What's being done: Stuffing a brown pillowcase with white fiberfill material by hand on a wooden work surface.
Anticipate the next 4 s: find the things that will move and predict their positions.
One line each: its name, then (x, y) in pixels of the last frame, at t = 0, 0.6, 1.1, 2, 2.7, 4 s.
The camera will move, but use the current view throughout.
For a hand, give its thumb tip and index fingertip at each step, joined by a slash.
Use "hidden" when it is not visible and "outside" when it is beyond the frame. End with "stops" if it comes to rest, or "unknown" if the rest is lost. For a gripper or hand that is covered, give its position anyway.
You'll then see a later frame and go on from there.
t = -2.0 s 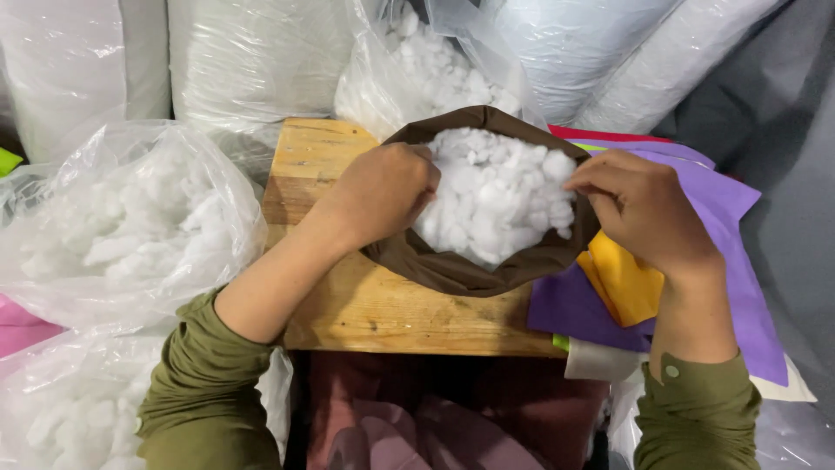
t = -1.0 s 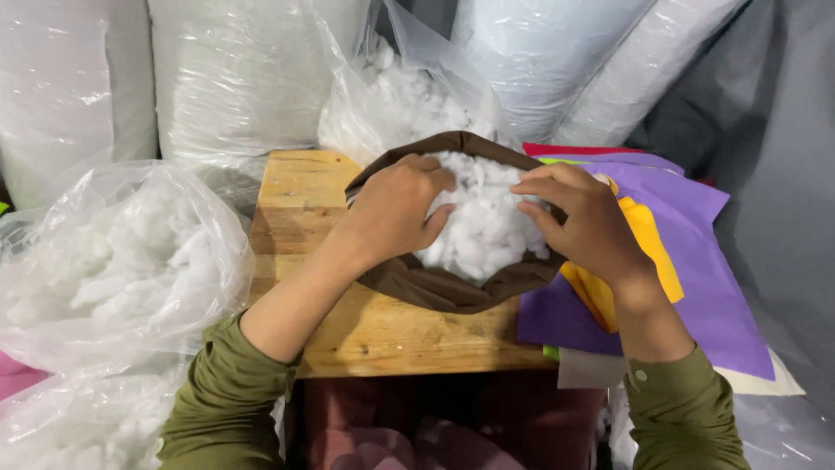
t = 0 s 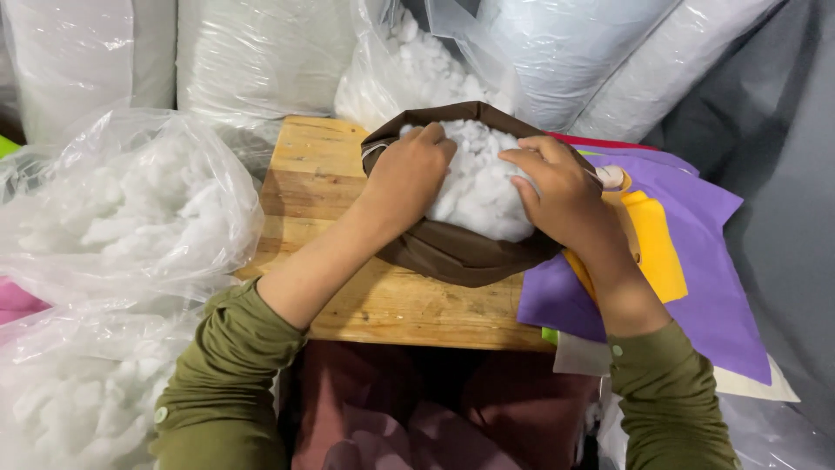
brown pillowcase: (472, 195) (473, 193) (489, 176) (464, 179) stops
left hand: (441, 174)/(444, 156) (370, 141)/(358, 137) (355, 105)/(348, 83) (284, 202)/(303, 192) outside/(150, 408) (130, 425)/(134, 354)
right hand: (514, 176)/(505, 155) (605, 153)/(582, 155) (635, 139)/(634, 128) unknown

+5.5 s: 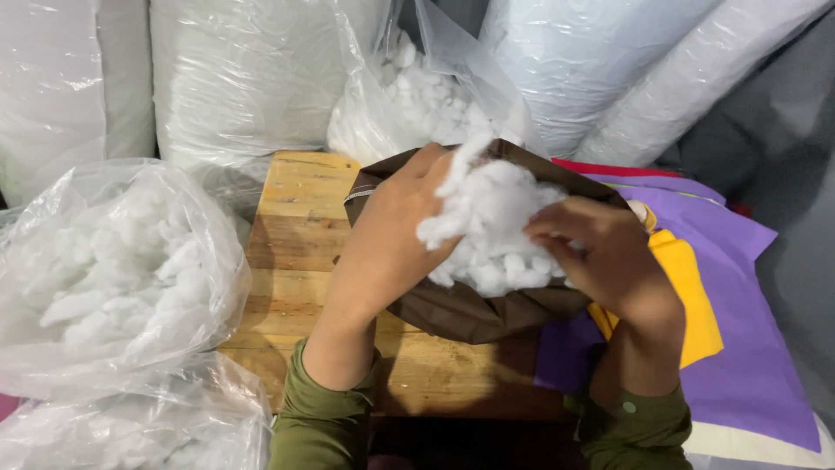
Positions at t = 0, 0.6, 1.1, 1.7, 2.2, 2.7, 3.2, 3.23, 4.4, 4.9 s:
handful of white fiberfill: (480, 198) (525, 218) (464, 181) (501, 176) (448, 152) (489, 173) (547, 210) (551, 213) (486, 219) (508, 171)
left hand: (459, 212)/(483, 156) (481, 235)/(514, 194) (446, 192)/(463, 138) (483, 198)/(507, 140) (451, 167)/(458, 122) (465, 195)/(494, 132) (499, 231)/(555, 162) (501, 239)/(561, 167) (468, 232)/(490, 184) (513, 196)/(531, 142)
right hand: (541, 232)/(533, 228) (561, 225)/(573, 216) (544, 239)/(527, 206) (559, 221)/(570, 181) (580, 185)/(580, 192) (505, 237)/(510, 205) (531, 228)/(559, 195) (535, 224)/(555, 202) (477, 246)/(480, 244) (528, 221)/(539, 187)

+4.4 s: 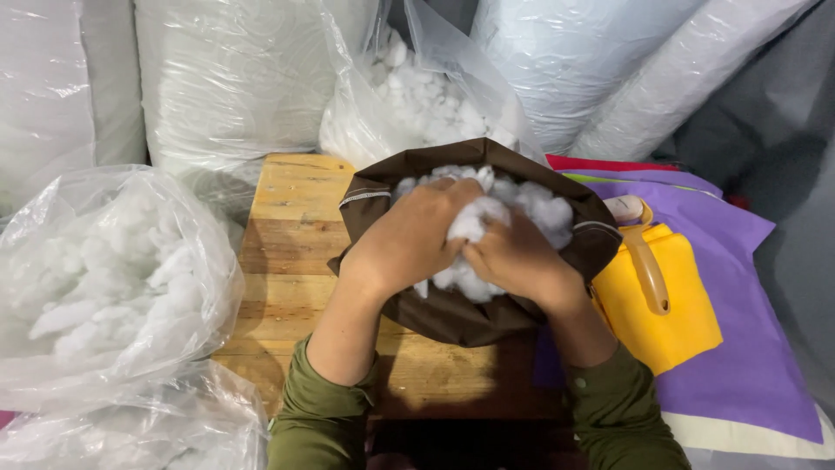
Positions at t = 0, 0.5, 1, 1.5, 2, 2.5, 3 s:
handful of white fiberfill: (478, 219) (495, 170) (454, 154) (445, 147) (483, 156) (422, 135) (433, 143)
left hand: (459, 233)/(480, 183) (500, 196)/(518, 140) (450, 175)/(476, 116) (463, 151)/(465, 107) (485, 179)/(499, 118) (418, 143)/(443, 105) (457, 146)/(440, 117)
right hand: (469, 246)/(472, 244) (518, 221)/(528, 186) (562, 201)/(556, 209) (523, 219)/(527, 208) (538, 210)/(540, 180) (573, 180)/(566, 190) (546, 186)/(536, 174)

